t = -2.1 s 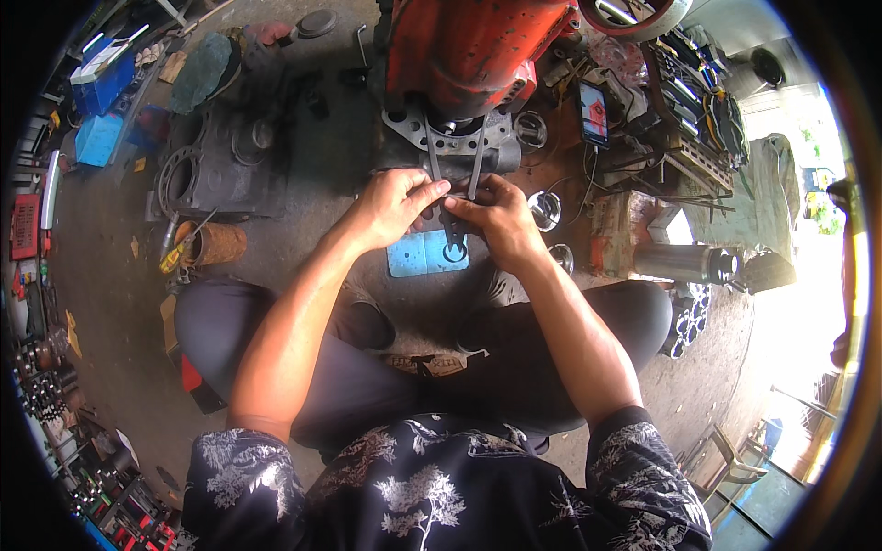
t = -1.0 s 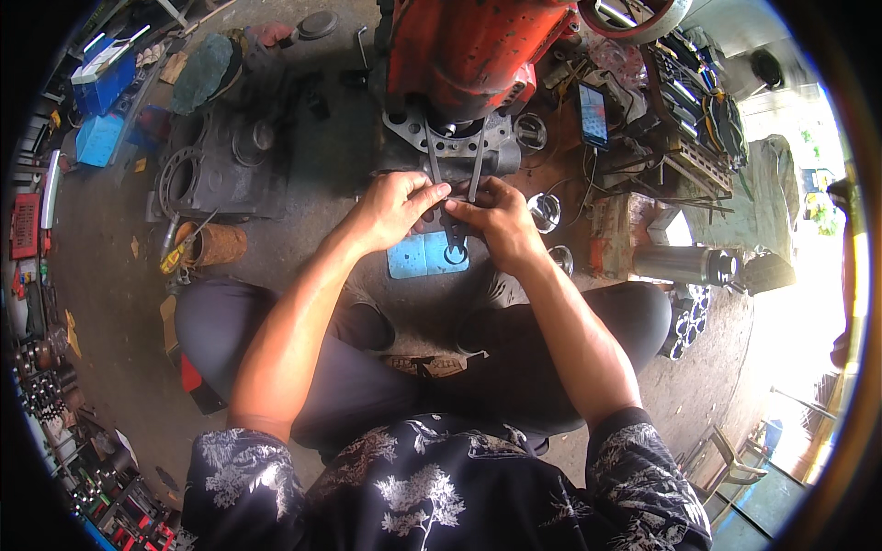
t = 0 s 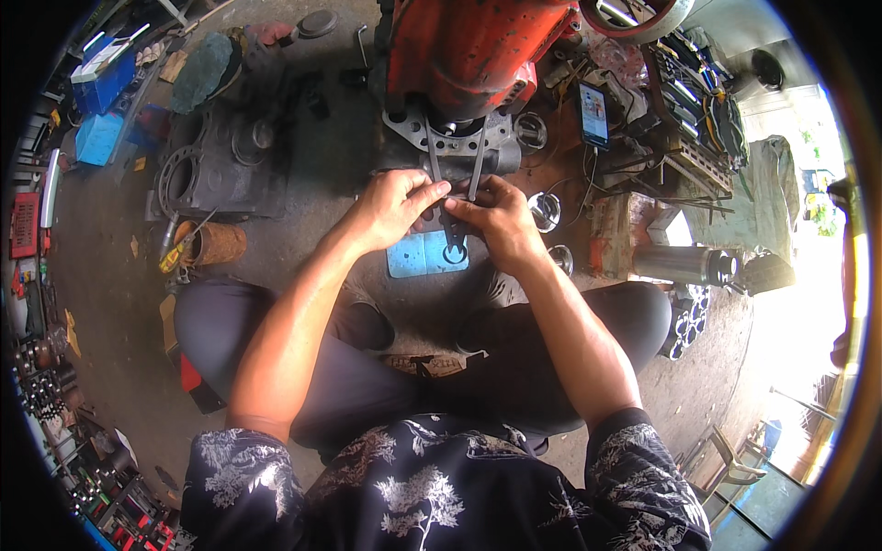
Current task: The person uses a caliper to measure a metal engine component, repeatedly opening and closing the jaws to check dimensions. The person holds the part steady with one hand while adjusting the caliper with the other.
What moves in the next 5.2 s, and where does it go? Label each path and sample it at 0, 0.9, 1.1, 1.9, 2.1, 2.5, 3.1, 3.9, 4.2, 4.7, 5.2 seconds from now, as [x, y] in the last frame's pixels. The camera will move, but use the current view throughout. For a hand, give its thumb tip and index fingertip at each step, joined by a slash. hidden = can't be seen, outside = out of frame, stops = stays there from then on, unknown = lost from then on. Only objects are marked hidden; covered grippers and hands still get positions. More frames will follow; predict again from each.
metal spring caliper: [455, 209] [454, 211] [454, 210] [454, 210] [455, 209] [462, 227] [419, 260] [275, 224] [261, 225] stops
left hand: [446, 187]/[430, 206] [447, 187]/[430, 208] [447, 187]/[430, 209] [448, 187]/[431, 208] [446, 187]/[432, 207] [452, 210]/[430, 222] [199, 365]/[208, 309] [263, 233]/[268, 241] [252, 233]/[260, 250] stops
right hand: [451, 203]/[456, 185] [451, 204]/[457, 186] [450, 205]/[457, 187] [450, 205]/[456, 186] [450, 205]/[456, 186] [454, 226]/[462, 208] [418, 272]/[420, 246] [278, 232]/[277, 213] [260, 233]/[258, 215] stops

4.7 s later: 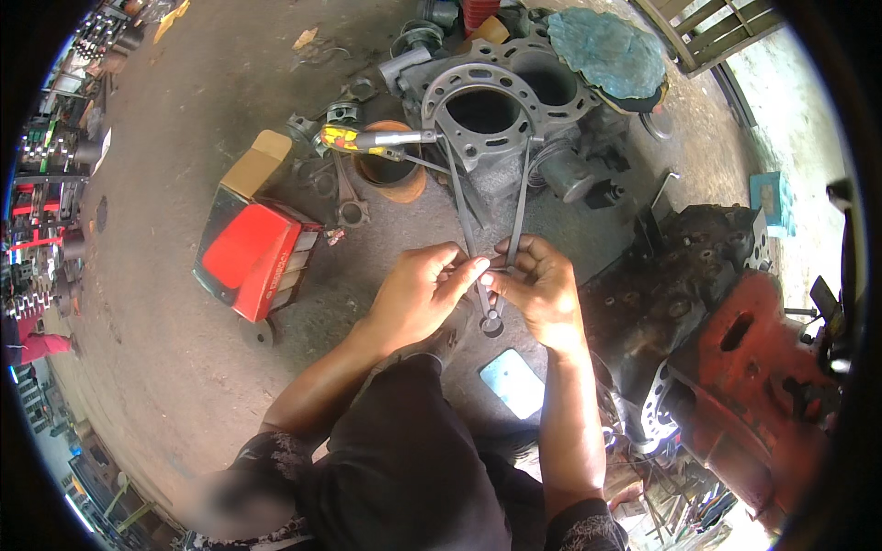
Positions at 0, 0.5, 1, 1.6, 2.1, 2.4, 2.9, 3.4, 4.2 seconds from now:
metal spring caliper: [493, 270] [493, 269] [495, 270] [496, 268] [495, 269] [494, 268] [494, 268] [495, 270] [528, 305]
C-frame micrometer with yellow handle: [434, 95] [434, 95] [434, 95] [434, 95] [434, 95] [434, 95] [434, 95] [434, 95] [448, 81]
left hand: [484, 267]/[457, 280] [481, 267]/[457, 278] [482, 268]/[461, 281] [481, 264]/[456, 280] [480, 267]/[458, 279] [475, 266]/[463, 278] [474, 266]/[461, 277] [474, 267]/[462, 278] [461, 92]/[448, 69]
right hand: [487, 276]/[497, 250] [486, 275]/[495, 250] [487, 277]/[498, 250] [487, 274]/[497, 249] [487, 277]/[498, 250] [485, 275]/[497, 251] [484, 275]/[496, 251] [485, 276]/[498, 251] [519, 310]/[538, 283]

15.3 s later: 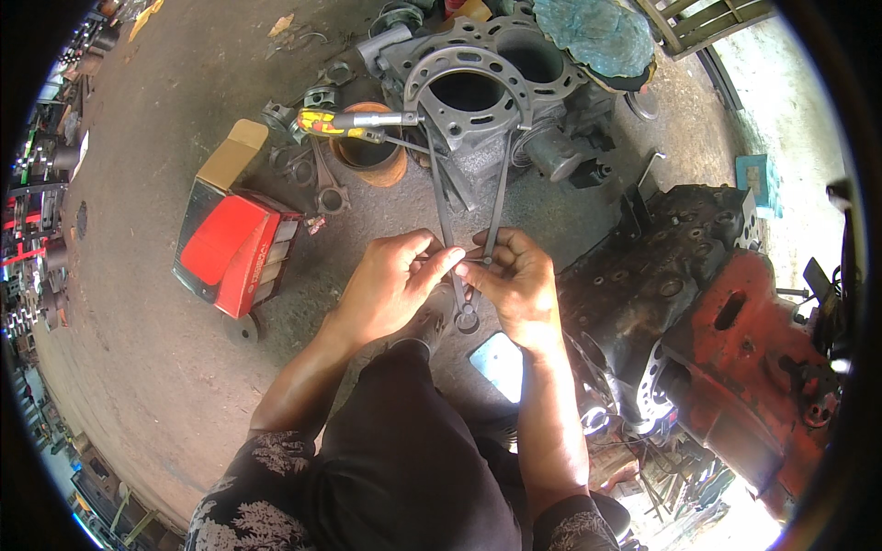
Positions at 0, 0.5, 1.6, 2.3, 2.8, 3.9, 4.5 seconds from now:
metal spring caliper: [470, 260] [480, 327] [591, 435] [596, 417] stops
left hand: [454, 256]/[434, 271] [398, 273]/[410, 276] [622, 420]/[588, 398] [610, 410]/[585, 400] [608, 410]/[583, 400] [612, 413]/[586, 403] [613, 416]/[587, 407]
right hand: [462, 267]/[476, 241] [474, 340]/[493, 306] [593, 440]/[598, 421] [601, 422]/[607, 405] stops

